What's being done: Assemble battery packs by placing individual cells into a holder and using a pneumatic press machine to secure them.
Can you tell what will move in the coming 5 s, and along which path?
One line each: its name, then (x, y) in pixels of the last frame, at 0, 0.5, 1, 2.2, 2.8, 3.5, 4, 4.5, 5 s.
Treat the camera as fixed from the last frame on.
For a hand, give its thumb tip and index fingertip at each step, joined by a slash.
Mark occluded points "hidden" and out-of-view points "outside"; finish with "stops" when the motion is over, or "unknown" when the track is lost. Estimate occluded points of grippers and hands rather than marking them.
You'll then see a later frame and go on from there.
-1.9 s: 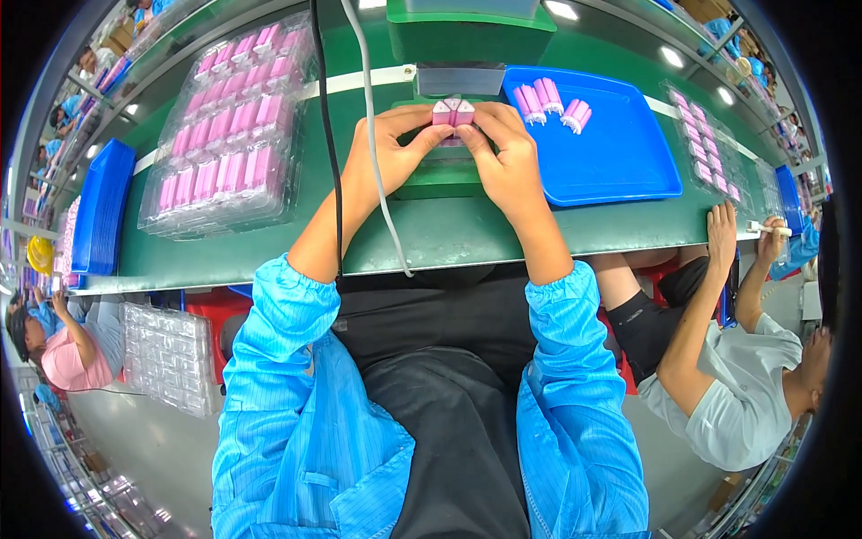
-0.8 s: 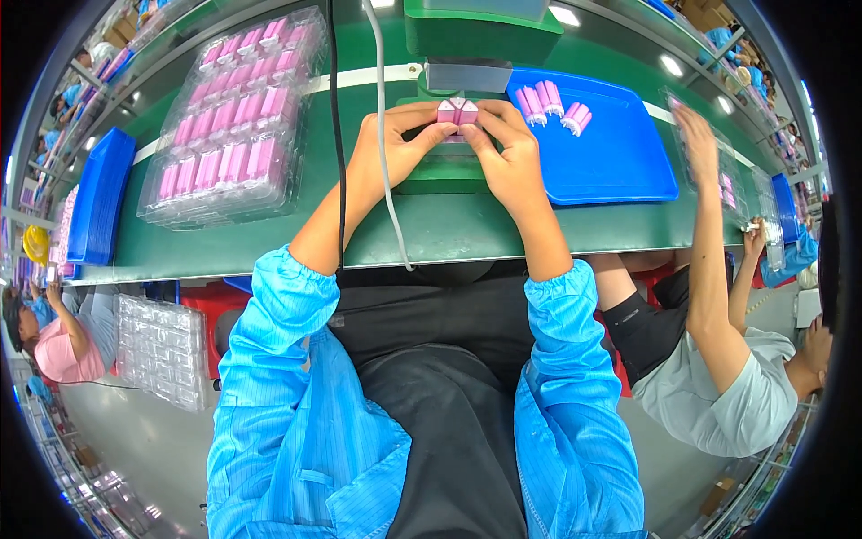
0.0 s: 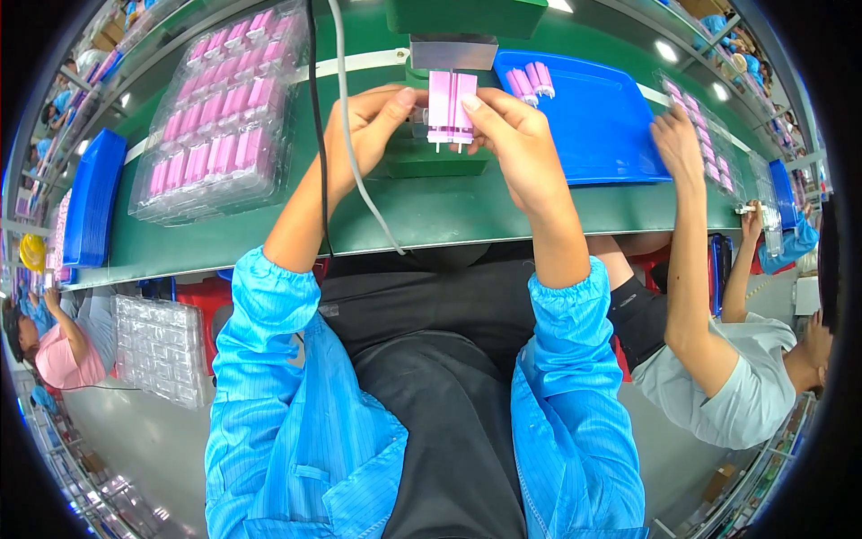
pink battery pack: (451, 106) (564, 170) (577, 121) (577, 121) (577, 121) (577, 121) (577, 121) (577, 121) hidden
pink battery pack: (261, 23) (261, 23) (261, 23) outside (450, 92) (445, 95) (445, 94) (444, 112) (445, 96)
left hand: (416, 93)/(426, 102) (291, 169)/(306, 165) (216, 29)/(214, 27) outside/(345, 2) (455, 106)/(447, 90) (441, 111)/(437, 93) stops
right hand: (466, 102)/(450, 97) (572, 162)/(515, 130) (601, 136)/(613, 122) (602, 153)/(612, 137) (561, 123)/(567, 102) (452, 107)/(453, 92) unknown

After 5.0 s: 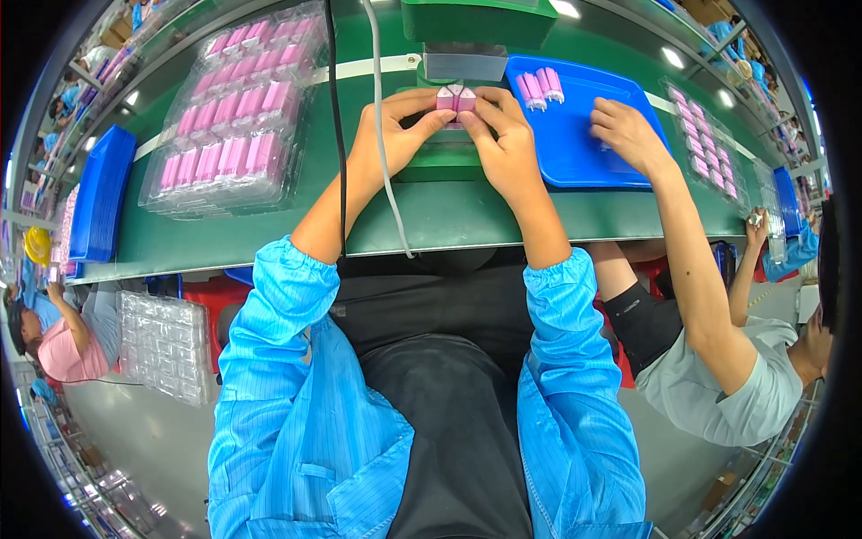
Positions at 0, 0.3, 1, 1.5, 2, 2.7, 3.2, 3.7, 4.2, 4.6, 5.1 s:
pink battery pack: (455, 102) (459, 101) (595, 100) (650, 188) (610, 130) (567, 97) (567, 97) (567, 97) (567, 97) (567, 97) hidden
pink battery pack: (257, 32) (257, 32) (257, 32) (257, 32) (257, 32) (256, 31) (314, 7) (454, 90) (458, 96) (453, 112) (442, 99)
left hand: (450, 117)/(448, 102) (453, 101)/(448, 90) (226, 95)/(227, 87) (237, 90)/(239, 86) (234, 38)/(230, 37) (265, 36)/(253, 32) (320, 24)/(315, 17) (460, 108)/(449, 93) (457, 123)/(459, 94) (449, 132)/(449, 103) (439, 113)/(438, 98)
right hand: (464, 117)/(463, 104) (468, 105)/(467, 91) (609, 104)/(593, 98) (665, 181)/(613, 131) (619, 135)/(612, 126) (573, 169)/(583, 147) (564, 156)/(575, 134) (524, 140)/(532, 114) (472, 107)/(472, 87) (467, 125)/(468, 103) (459, 114)/(459, 101)

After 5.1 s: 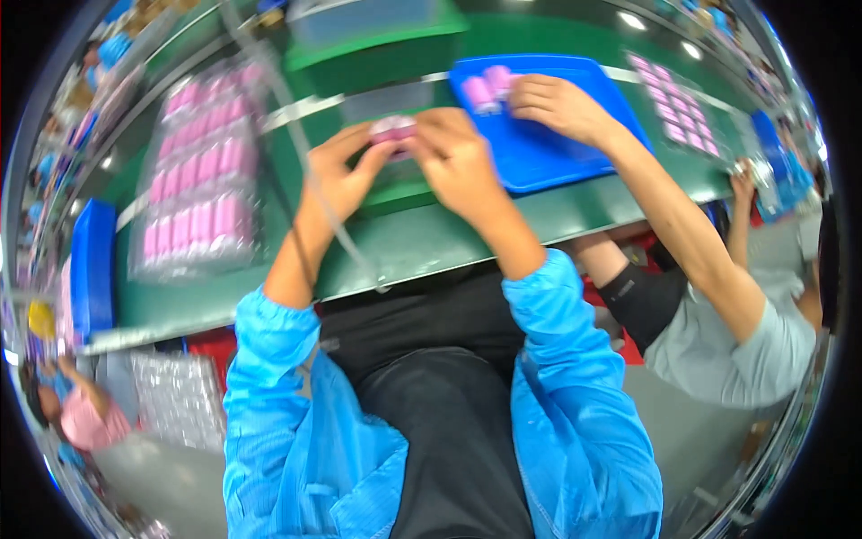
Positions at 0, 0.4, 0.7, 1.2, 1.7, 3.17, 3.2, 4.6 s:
pink battery pack: (393, 132) (407, 138) (410, 136) (411, 137) (415, 150) (535, 161) (540, 153) (567, 89)
left hand: (393, 148)/(391, 131) (403, 154)/(402, 134) (406, 154)/(403, 132) (406, 152)/(403, 133) (406, 152)/(403, 136) (230, 218)/(229, 222) (224, 211)/(224, 215) (205, 98)/(191, 95)
right hand: (413, 144)/(412, 131) (420, 150)/(421, 135) (422, 149)/(422, 136) (422, 151)/(421, 136) (424, 150)/(423, 135) (543, 164)/(506, 151) (551, 155)/(524, 142) (535, 200)/(543, 178)

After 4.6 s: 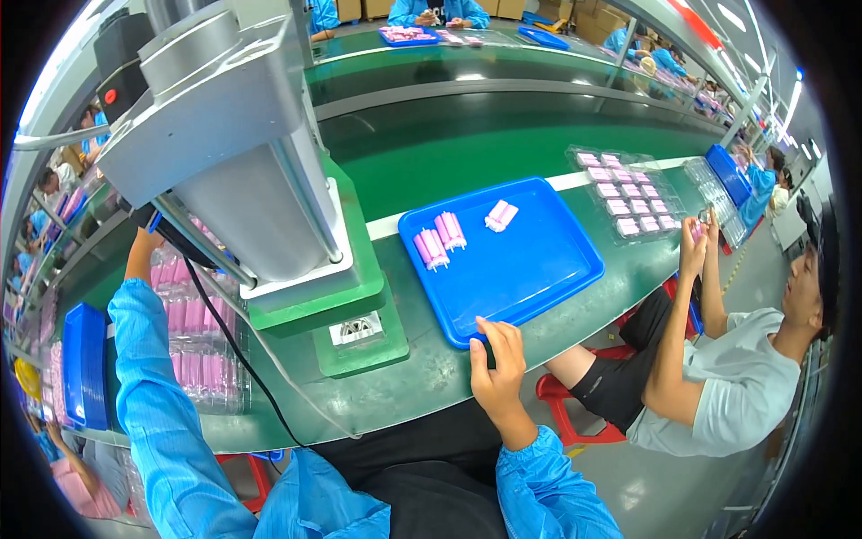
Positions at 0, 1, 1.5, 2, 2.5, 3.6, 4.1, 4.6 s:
pink battery pack: hidden (150, 231) (238, 307) (346, 290) (350, 304) (354, 302) (354, 301) (359, 319)
left hand: (177, 228)/(164, 222) (152, 233)/(142, 236) (242, 307)/(242, 298) (357, 300)/(346, 272) (355, 320)/(342, 291) (351, 316)/(346, 295) stops
right hand: (477, 340)/(482, 320) (473, 335)/(477, 316) (478, 327)/(481, 308) (477, 326)/(480, 307) (369, 313)/(365, 286) (366, 312)/(363, 296) stops

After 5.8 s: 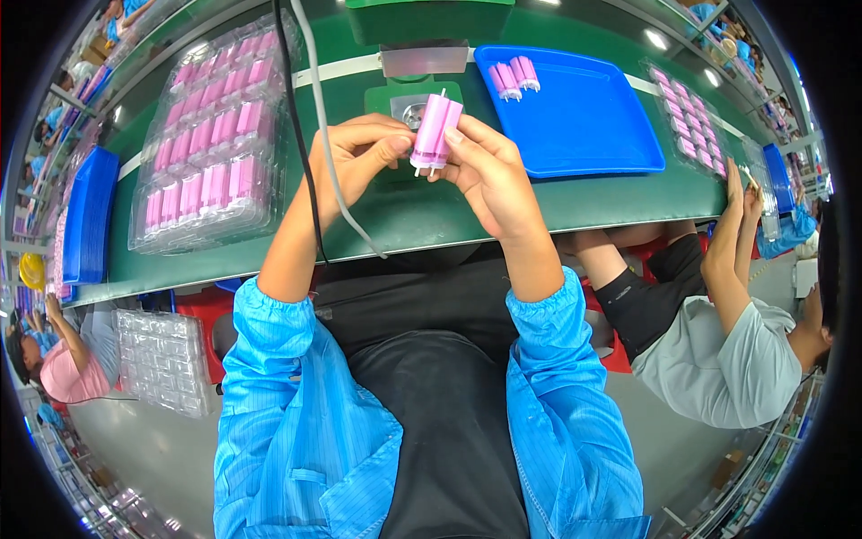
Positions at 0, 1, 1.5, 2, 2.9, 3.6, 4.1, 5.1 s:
pink battery pack: (435, 132) (550, 162) (546, 73) stops
pink battery pack: (183, 75) (183, 75) (183, 75) (193, 72) (376, 90) (427, 98) (426, 98) (427, 118)
left hand: (403, 137)/(413, 136) (141, 261)/(142, 233) (135, 97)/(134, 89) (191, 80)/(183, 77) (399, 101)/(387, 92) (426, 118)/(419, 96) (422, 113)/(416, 96) (421, 113)/(420, 102)
right hand: (452, 128)/(425, 114) (563, 161)/(539, 140) (557, 150)/(570, 123) (545, 187)/(548, 167) (538, 168)/(542, 148) (439, 107)/(436, 87) (437, 110)/(435, 92) (436, 113)/(433, 96)

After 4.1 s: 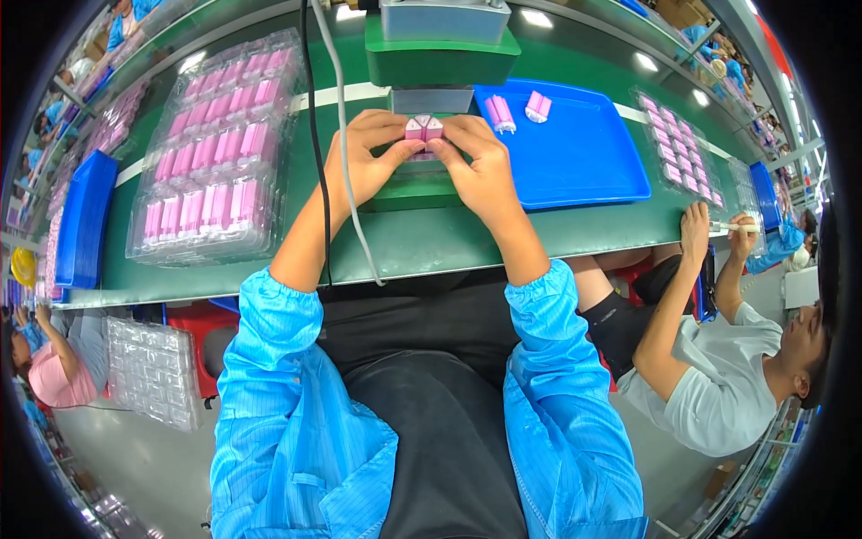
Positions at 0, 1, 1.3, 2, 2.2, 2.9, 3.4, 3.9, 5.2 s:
pink battery pack: (424, 132) (424, 151) (424, 133) (473, 172) (523, 148) (561, 120) (523, 120) hidden hidden
stack of clear plastic trays of pink batteries: (215, 154) (215, 154) (215, 154) (215, 154) (215, 154) (220, 150) (283, 139) (291, 144) (291, 144)
clear plastic tray of pink batteries: (119, 119) (119, 119) (119, 119) (119, 119) (119, 119) (119, 119) (119, 119) (121, 104) (95, 198)
left hand: (420, 147)/(415, 129) (419, 147)/(418, 135) (419, 143)/(419, 130) (300, 251)/(316, 243) (165, 307)/(170, 287) (117, 200)/(147, 184) (191, 195)/(202, 174) (181, 101)/(165, 90) (113, 263)/(108, 248)
right hand: (434, 144)/(433, 127) (433, 147)/(431, 130) (433, 146)/(435, 126) (497, 164)/(462, 155) (540, 145)/(517, 130) (567, 117)/(568, 113) (512, 162)/(517, 141) (516, 230)/(526, 207) (523, 227)/(530, 205)

